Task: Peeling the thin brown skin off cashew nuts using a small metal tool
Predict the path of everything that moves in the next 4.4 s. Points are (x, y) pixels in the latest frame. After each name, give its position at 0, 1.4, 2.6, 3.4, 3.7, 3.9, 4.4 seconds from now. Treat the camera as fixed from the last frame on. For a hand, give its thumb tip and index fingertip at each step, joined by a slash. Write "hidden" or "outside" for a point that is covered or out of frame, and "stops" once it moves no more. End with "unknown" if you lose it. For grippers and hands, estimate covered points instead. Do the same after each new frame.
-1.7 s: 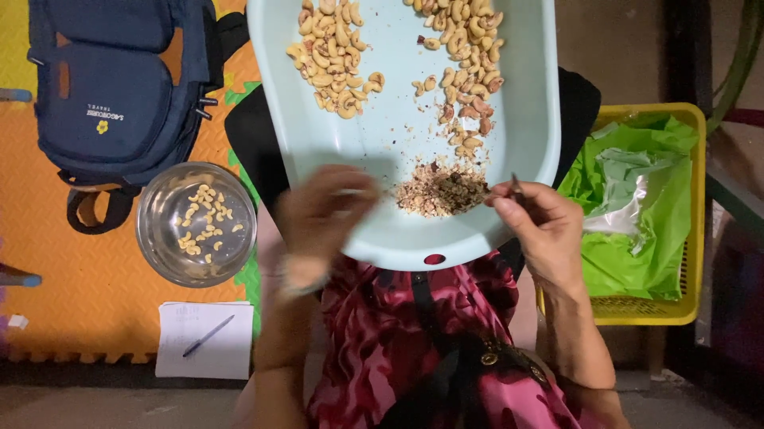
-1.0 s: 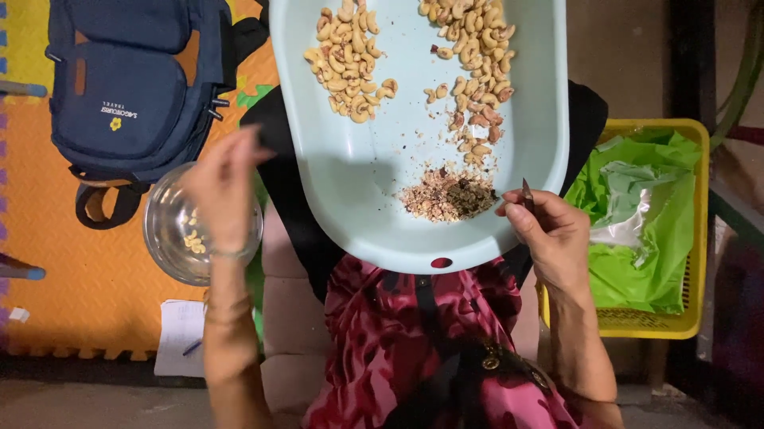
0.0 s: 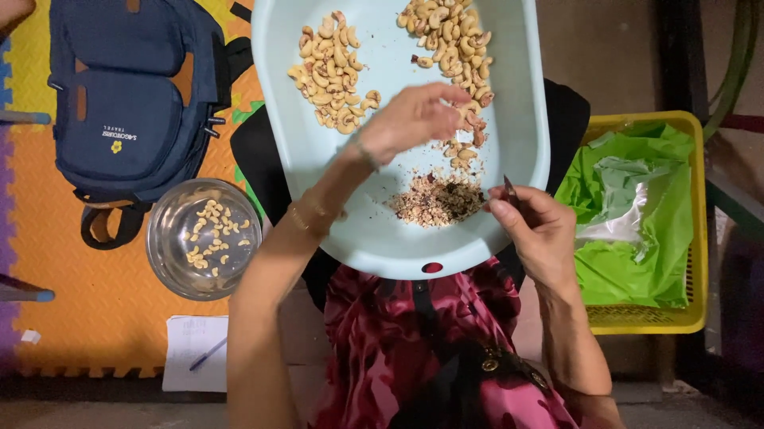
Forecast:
small metal peeling knife: (511, 193) (489, 188) (497, 172) (482, 202) (480, 203) (482, 203) (477, 195)
left hand: (462, 122)/(470, 99) (462, 180)/(454, 164) (461, 203)/(469, 176) (453, 205)/(463, 177) stops
right hand: (493, 209)/(496, 189) (492, 195)/(490, 178) (479, 183)/(481, 176) (480, 211)/(473, 200) (481, 215)/(472, 203) (481, 213)/(473, 203) (480, 200)/(477, 188)

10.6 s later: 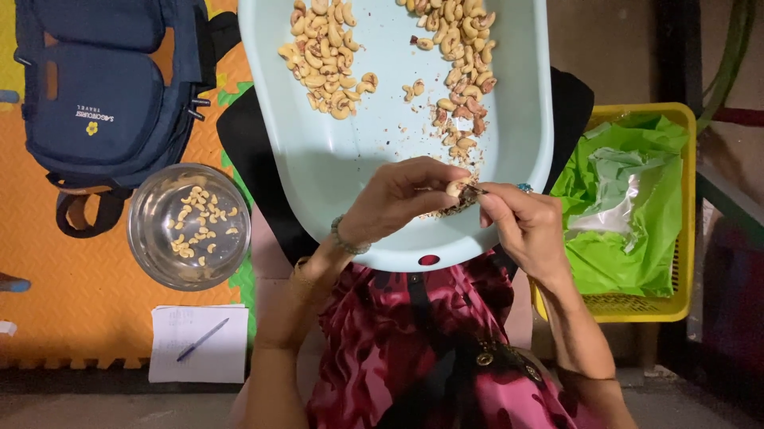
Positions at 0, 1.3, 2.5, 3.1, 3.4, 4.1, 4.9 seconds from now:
right hand: (486, 194)/(471, 200) (475, 191)/(472, 181) (480, 196)/(475, 187) (492, 194)/(479, 185) (493, 194)/(479, 187) (493, 199)/(480, 194) (487, 198)/(477, 194)

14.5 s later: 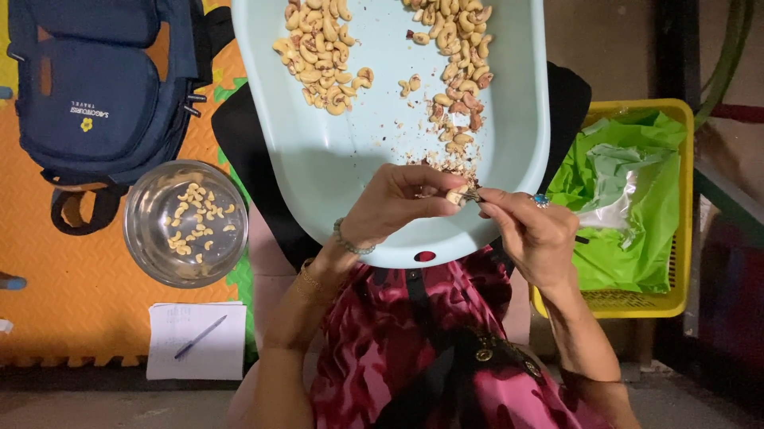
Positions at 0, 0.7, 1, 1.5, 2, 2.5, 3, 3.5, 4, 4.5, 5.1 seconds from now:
small metal peeling knife: (476, 199) (483, 195) (475, 198) (488, 188) (484, 194) (472, 195) (493, 189) (483, 197) (478, 198) (474, 196) (469, 193)
right hand: (488, 202)/(478, 193) (490, 202)/(485, 193) (483, 202)/(481, 195) (492, 190)/(493, 185) (489, 198)/(488, 189) (482, 199)/(481, 194) (498, 195)/(496, 186) (489, 205)/(485, 194) (487, 201)/(483, 195) (485, 199)/(482, 196) (478, 194)/(476, 194)

